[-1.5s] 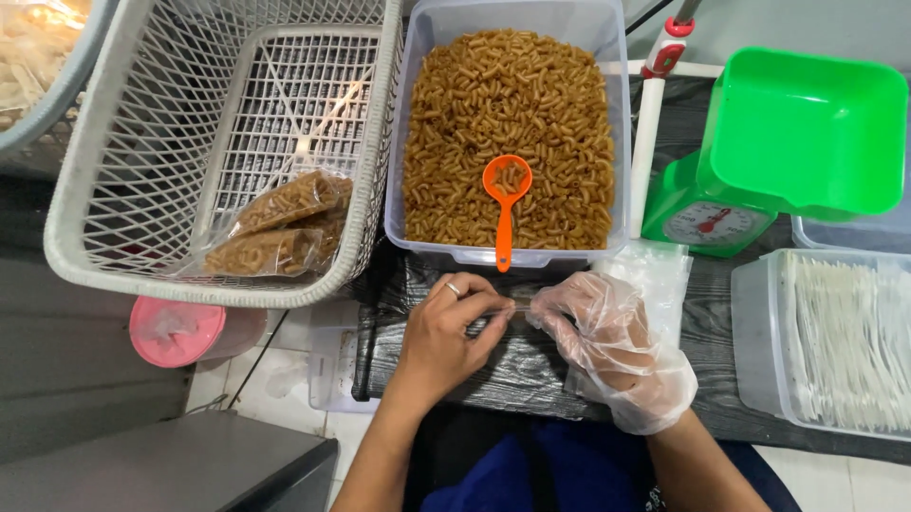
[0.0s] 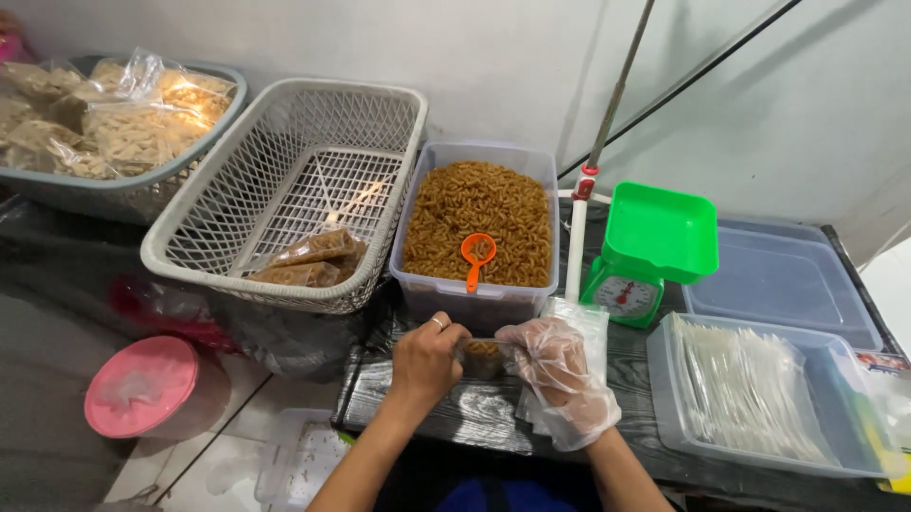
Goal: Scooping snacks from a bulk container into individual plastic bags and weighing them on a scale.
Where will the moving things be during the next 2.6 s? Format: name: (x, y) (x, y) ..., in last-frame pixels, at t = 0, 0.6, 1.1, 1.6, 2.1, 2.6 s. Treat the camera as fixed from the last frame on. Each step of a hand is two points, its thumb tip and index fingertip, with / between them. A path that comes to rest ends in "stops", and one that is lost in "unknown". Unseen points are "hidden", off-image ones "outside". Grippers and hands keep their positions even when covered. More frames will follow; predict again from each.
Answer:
small clear plastic bag of brown snacks: (484, 357) (480, 347) (480, 352) (426, 294) (323, 204) (274, 210)
left hand: (453, 341)/(463, 343) (458, 340)/(464, 337) (457, 334)/(463, 338) (384, 264)/(389, 264) (277, 181)/(260, 183) (250, 198)/(244, 201)
right hand: (497, 323)/(505, 319) (508, 321)/(514, 320) (510, 336)/(514, 336) (418, 343)/(407, 307) (316, 243)/(317, 227) (285, 226)/(289, 211)

